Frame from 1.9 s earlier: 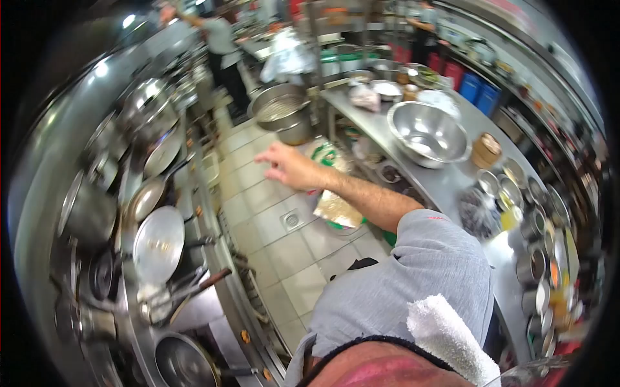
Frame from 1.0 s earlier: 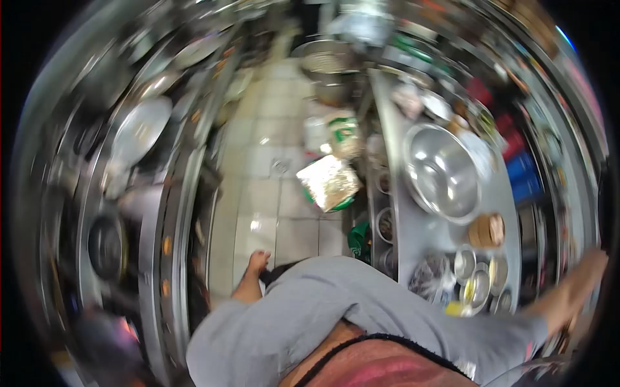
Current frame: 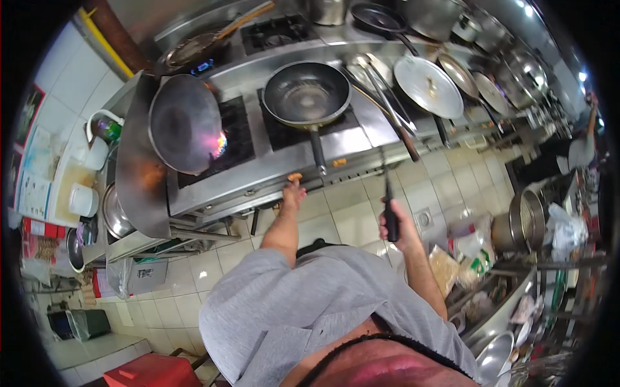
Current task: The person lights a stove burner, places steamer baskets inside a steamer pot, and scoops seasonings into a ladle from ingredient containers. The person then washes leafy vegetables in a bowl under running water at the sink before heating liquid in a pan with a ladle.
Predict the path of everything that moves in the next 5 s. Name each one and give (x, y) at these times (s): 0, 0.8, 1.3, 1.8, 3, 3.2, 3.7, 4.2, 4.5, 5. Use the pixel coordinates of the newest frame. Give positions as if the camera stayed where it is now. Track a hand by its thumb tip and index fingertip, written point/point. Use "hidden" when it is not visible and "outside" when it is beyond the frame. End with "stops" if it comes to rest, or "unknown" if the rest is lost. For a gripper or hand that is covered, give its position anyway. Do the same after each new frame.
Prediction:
long black gas lighter: (389, 201) (340, 141) (336, 134) (361, 150) hidden hidden hidden hidden hidden hidden
left hand: (297, 178)/(294, 181) (289, 176)/(294, 174) (306, 161)/(327, 167) (338, 144)/(333, 148) (349, 265)/(342, 268) (353, 276)/(348, 273) (291, 283)/(287, 283) (265, 287)/(259, 289) (403, 301)/(397, 298) outside
right hand: (399, 200)/(386, 203) (335, 132)/(336, 143) (329, 127)/(332, 136) (360, 152)/(361, 155) unknown

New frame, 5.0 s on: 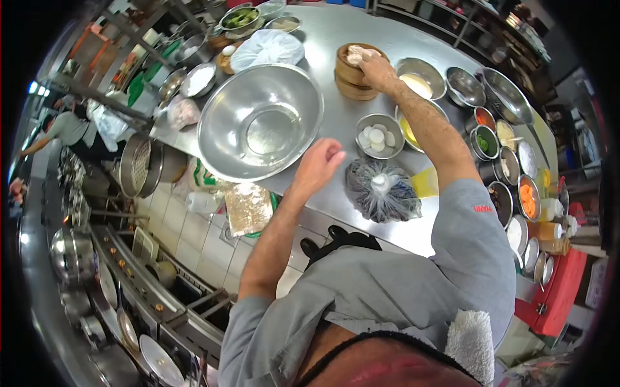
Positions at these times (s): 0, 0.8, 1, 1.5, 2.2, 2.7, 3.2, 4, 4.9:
bamboo steamer basket with dumplings: (360, 62) (425, 42) (394, 16) (154, 105) (98, 208) (81, 211) (74, 213) (57, 209) (71, 256)
bamboo steamer basket with dumplings: (356, 89) (352, 61) (321, 38) (131, 174) (101, 278) (102, 292) (109, 290) stops
domed steel steamer lid: (64, 255) (64, 255) (64, 255) (64, 255) (64, 255) (64, 255) (64, 255) (62, 254) (59, 273)
left hand: (341, 153)/(337, 147) (358, 72)/(358, 71) (327, 53)/(325, 45) (139, 189)/(134, 184) (105, 278)/(98, 278) (100, 287)/(97, 287) (81, 280)/(80, 284) (47, 255)/(47, 258) (46, 286)/(46, 289)
right hand: (368, 69)/(364, 64) (438, 67)/(434, 49) (413, 42)/(406, 22) (163, 128)/(142, 122) (97, 215)/(90, 215) (80, 212)/(75, 214) (72, 212)/(69, 214) (57, 206)/(54, 207) (66, 257)/(67, 261)

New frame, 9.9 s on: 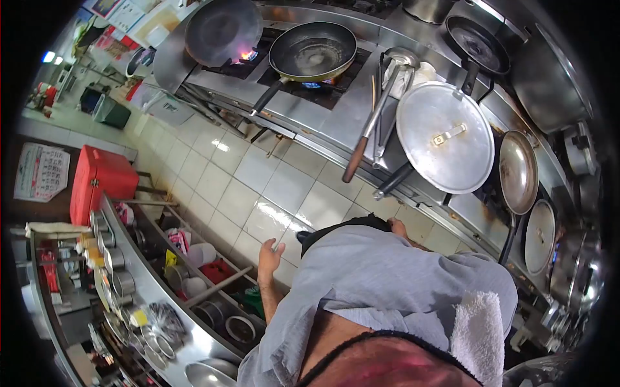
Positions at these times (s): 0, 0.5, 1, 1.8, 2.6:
steel ladle with wooden handle: (377, 111) (369, 110) (302, 25) (110, 115) (101, 109)
left hand: (282, 243)/(273, 238) (212, 212)/(208, 205) (185, 168)/(184, 162) (118, 134)/(112, 130) (113, 116)/(108, 114)
right hand: (389, 224)/(387, 223) (335, 150)/(344, 155) (249, 106)/(257, 102) (113, 123)/(115, 122) (107, 108)/(108, 111)

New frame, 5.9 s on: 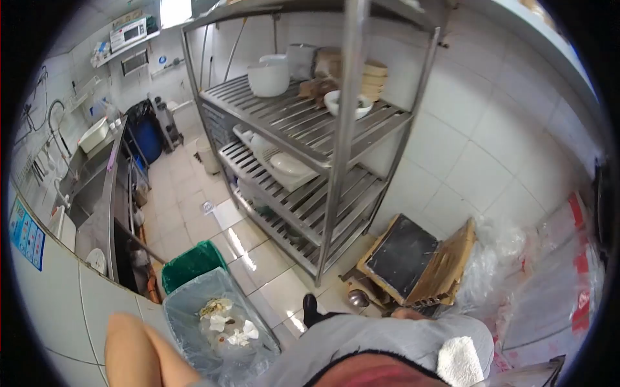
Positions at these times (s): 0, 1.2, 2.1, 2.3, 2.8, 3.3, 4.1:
steel ladle with wooden handle: hidden (286, 253) (267, 279) (275, 286) (282, 306) (295, 329) outside
white bowl: hidden (271, 60) (264, 40) (251, 44) (279, 146) (358, 334) outside

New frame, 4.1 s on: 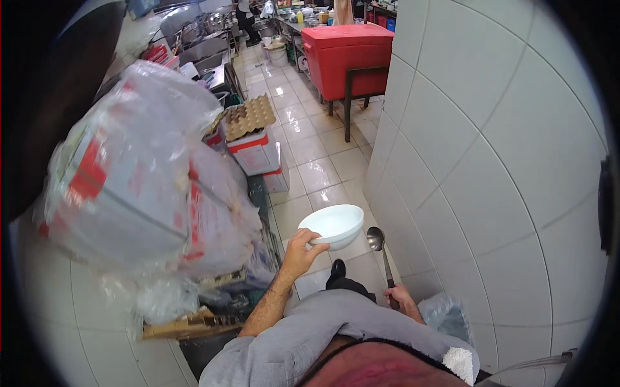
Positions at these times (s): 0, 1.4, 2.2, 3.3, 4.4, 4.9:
steel ladle with wooden handle: (386, 264) (359, 24) (404, 28) (421, 40) (424, 44) (418, 37)
white bowl: (331, 226) (305, 39) (352, 18) (388, 17) (388, 16) (372, 13)
brown door with calendar: hidden (405, 38) (423, 49) (453, 52) hidden hidden
left hand: (327, 248)/(320, 241) (299, 45)/(297, 43) (345, 20)/(344, 20) (385, 19)/(383, 16) (388, 16)/(385, 16) (372, 13)/(369, 12)
right hand: (384, 293)/(387, 292) (358, 42)/(360, 42) (402, 41)/(404, 41) (420, 49)/(422, 49) (427, 49)/(428, 49) (421, 41)/(421, 41)

